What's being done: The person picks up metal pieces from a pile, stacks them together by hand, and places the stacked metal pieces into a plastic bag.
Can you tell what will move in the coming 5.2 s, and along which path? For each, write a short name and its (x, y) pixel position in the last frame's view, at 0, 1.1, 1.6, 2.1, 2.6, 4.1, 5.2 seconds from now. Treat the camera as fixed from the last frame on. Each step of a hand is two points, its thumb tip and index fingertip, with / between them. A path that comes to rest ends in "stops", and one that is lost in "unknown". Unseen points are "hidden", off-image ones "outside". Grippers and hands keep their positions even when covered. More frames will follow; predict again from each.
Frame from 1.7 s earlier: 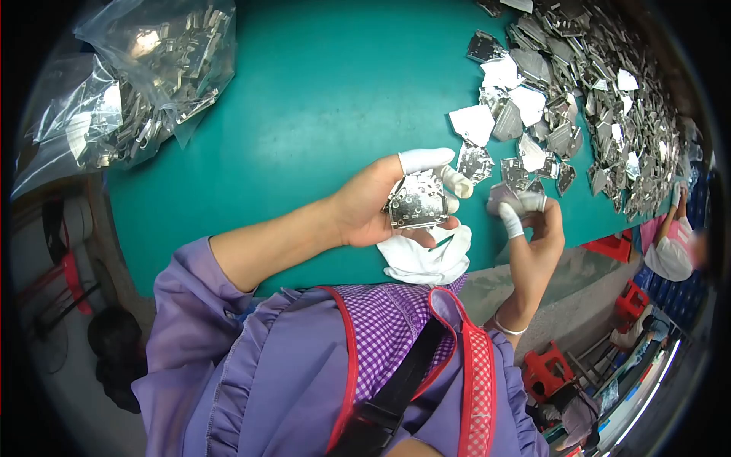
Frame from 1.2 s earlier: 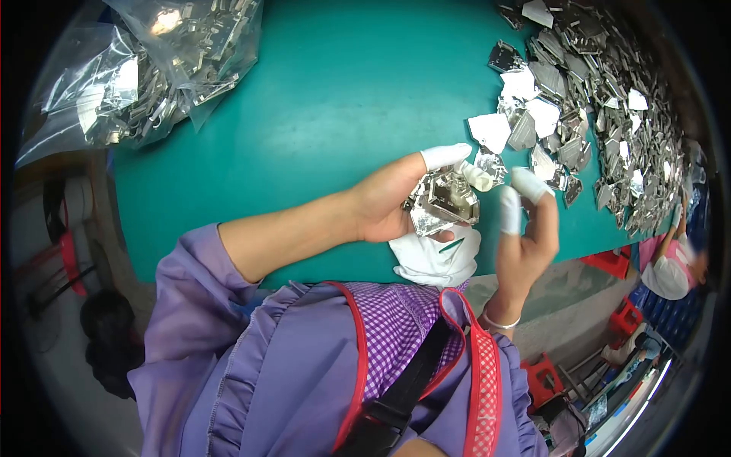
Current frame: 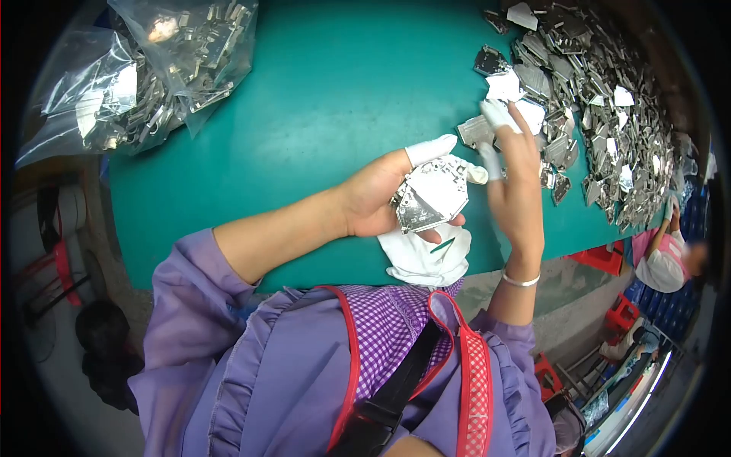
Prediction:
stack of metal pieces: (431, 195) (438, 204) (445, 208) (438, 209) (453, 213) (461, 219) (467, 224)
left hand: (442, 136)/(475, 175) (446, 148)/(467, 184) (440, 139)/(473, 177) (444, 143)/(469, 181) (449, 155)/(478, 173) (462, 171)/(482, 165) (474, 218)/(474, 204)
right hand: (494, 154)/(489, 120) (425, 224)/(459, 167) (434, 227)/(466, 169) (426, 235)/(441, 190) (424, 231)/(471, 177) (430, 237)/(471, 180) (432, 231)/(477, 175)

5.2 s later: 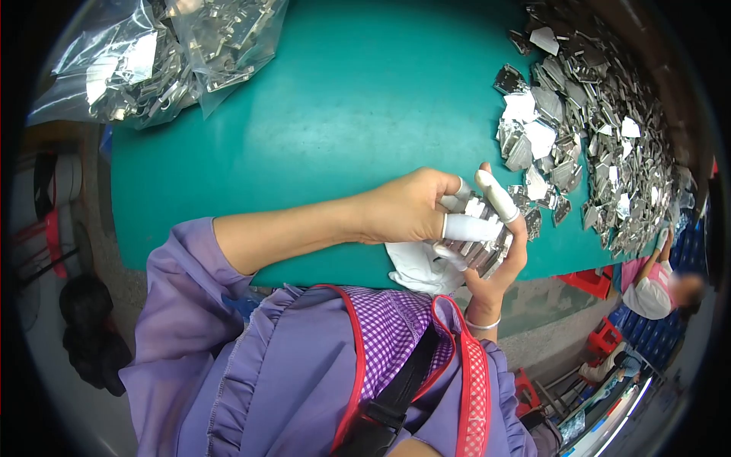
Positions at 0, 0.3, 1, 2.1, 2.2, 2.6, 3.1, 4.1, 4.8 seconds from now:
clear plastic bag of metal pieces: (223, 37) (223, 37) (223, 37) (165, 26) (167, 29) (189, 22) (203, 25) stops
left hand: (486, 232)/(483, 218) (493, 228)/(488, 209) (471, 263)/(504, 198) (143, 4)/outside (137, 12)/outside (119, 23)/(114, 6) (482, 82)/(503, 55) (499, 185)/(533, 117) (484, 149)/(503, 181)
right hand: (442, 241)/(492, 191) (442, 238)/(490, 194) (521, 290)/(498, 171) unknown

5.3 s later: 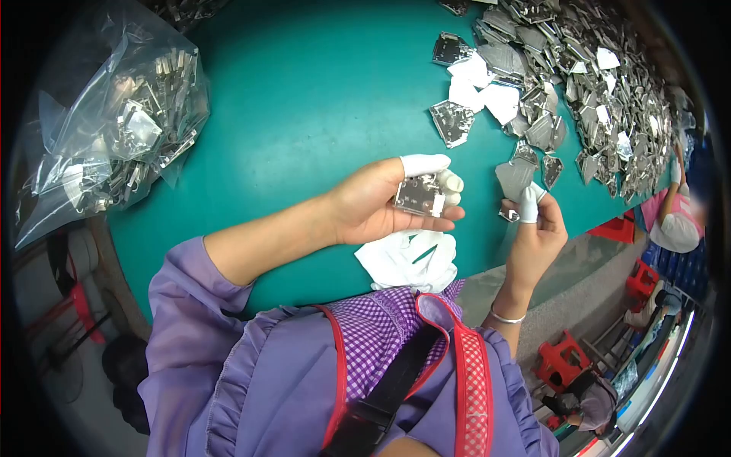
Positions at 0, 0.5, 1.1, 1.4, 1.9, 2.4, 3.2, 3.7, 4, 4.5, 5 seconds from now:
stack of metal pieces: (420, 194) (434, 197) (425, 210) (435, 202) (433, 203) (432, 202) (429, 199) (432, 214) (431, 204) (429, 191) (427, 196)
flat metal piece: (451, 122) (451, 122) (451, 122) (451, 122) (451, 122) (451, 122) (451, 122) (451, 122) (469, 135) (498, 158) hidden
left hand: (431, 156)/(457, 181) (434, 154)/(461, 188) (440, 167)/(463, 200) (440, 157)/(464, 185) (444, 177)/(459, 184) (442, 166)/(465, 179) (437, 162)/(463, 177) (430, 172)/(468, 192) (423, 158)/(466, 187) (420, 148)/(455, 163) (431, 153)/(462, 168)
right hand: (526, 194)/(524, 185) (499, 222)/(509, 210) (539, 220)/(532, 204) (506, 207)/(512, 192) (548, 194)/(531, 179) (534, 179)/(548, 167) (548, 193)/(518, 182) (473, 144)/(483, 118) (472, 139)/(481, 118) (519, 173)/(509, 155) (432, 230)/(452, 202)

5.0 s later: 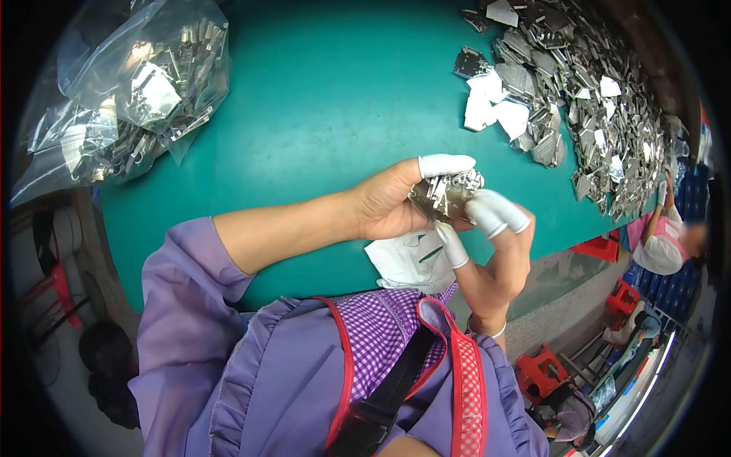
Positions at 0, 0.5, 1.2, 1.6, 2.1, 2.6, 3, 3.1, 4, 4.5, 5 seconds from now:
stack of metal pieces: (447, 197) (474, 212) (458, 221) (462, 220) (464, 218) (465, 217) (468, 231) (467, 233) (466, 224) (461, 215) (459, 222)
left hand: (454, 157)/(478, 174) (465, 171)/(480, 189) (461, 159)/(473, 180) (455, 159)/(480, 197) (477, 204)/(479, 198) (475, 225)/(481, 197) (470, 199)/(481, 208) (473, 195)/(482, 205) (473, 181)/(479, 204) (489, 218)/(470, 183) (485, 251)/(473, 156)
right hand: (448, 229)/(474, 202) (440, 224)/(477, 168) (425, 232)/(461, 177) (432, 226)/(470, 180) (433, 232)/(474, 177) (440, 236)/(478, 186) (441, 238)/(478, 195) (441, 240)/(480, 196) (427, 230)/(467, 188) (429, 231)/(471, 179) (430, 234)/(459, 192)

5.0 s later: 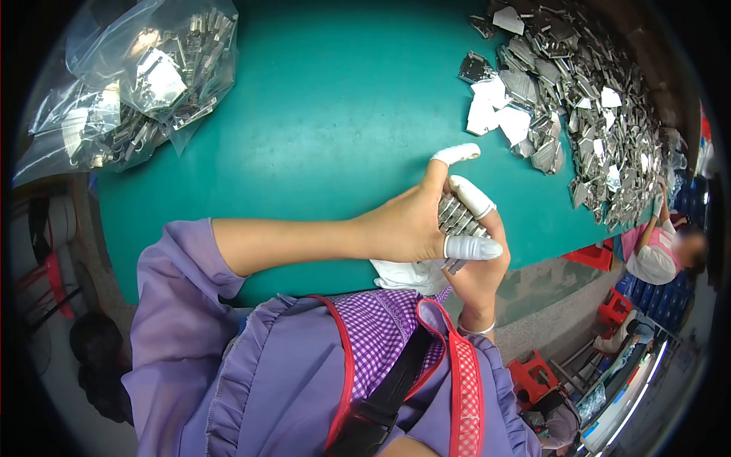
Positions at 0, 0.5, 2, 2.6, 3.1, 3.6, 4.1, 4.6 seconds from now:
stack of metal pieces: (460, 224) (474, 222) (494, 209) hidden hidden hidden hidden hidden
clear plastic bag of metal pieces: (167, 69) (167, 69) (167, 69) (114, 84) (126, 69) (167, 59) stops
left hand: (486, 253)/(475, 160) (488, 242)/(492, 223) unknown
right hand: (431, 235)/(460, 194) (432, 241)/(482, 187) (448, 237)/(472, 160) unknown

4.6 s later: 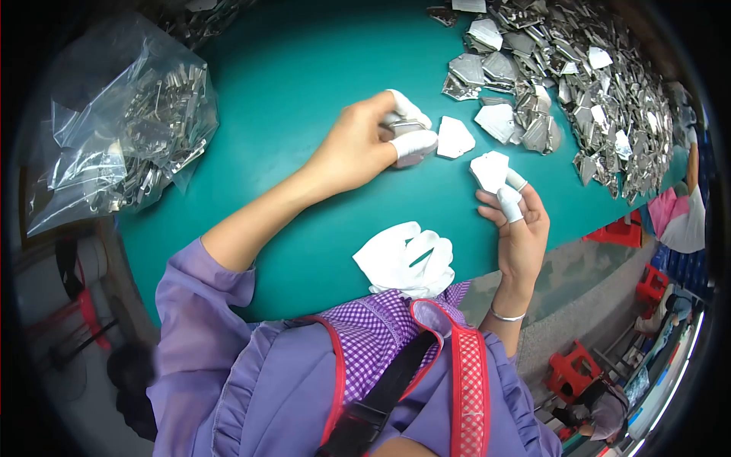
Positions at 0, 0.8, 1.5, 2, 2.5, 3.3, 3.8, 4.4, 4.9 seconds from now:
stack of metal pieces: (409, 139) (400, 165) (378, 162) (375, 163) (391, 181) (390, 171) (390, 174) (393, 179) (384, 160)
flat metal piece: (490, 171) (458, 167) (446, 165) hidden hidden hidden hidden hidden hidden
left hand: (421, 139)/(417, 121) (384, 145)/(399, 139) (377, 113)/(409, 138) (370, 119)/(412, 128) (394, 138)/(430, 162) (388, 132)/(415, 136) (384, 131)/(424, 144) (392, 137)/(424, 148) (368, 116)/(407, 129)
right hand: (504, 194)/(506, 173) (472, 193)/(471, 175) (441, 198)/(456, 180) (452, 177)/(470, 135) (441, 195)/(462, 183) (480, 191)/(469, 168) (506, 135)/(500, 106) (490, 161)/(500, 152) (461, 74)/(463, 55)

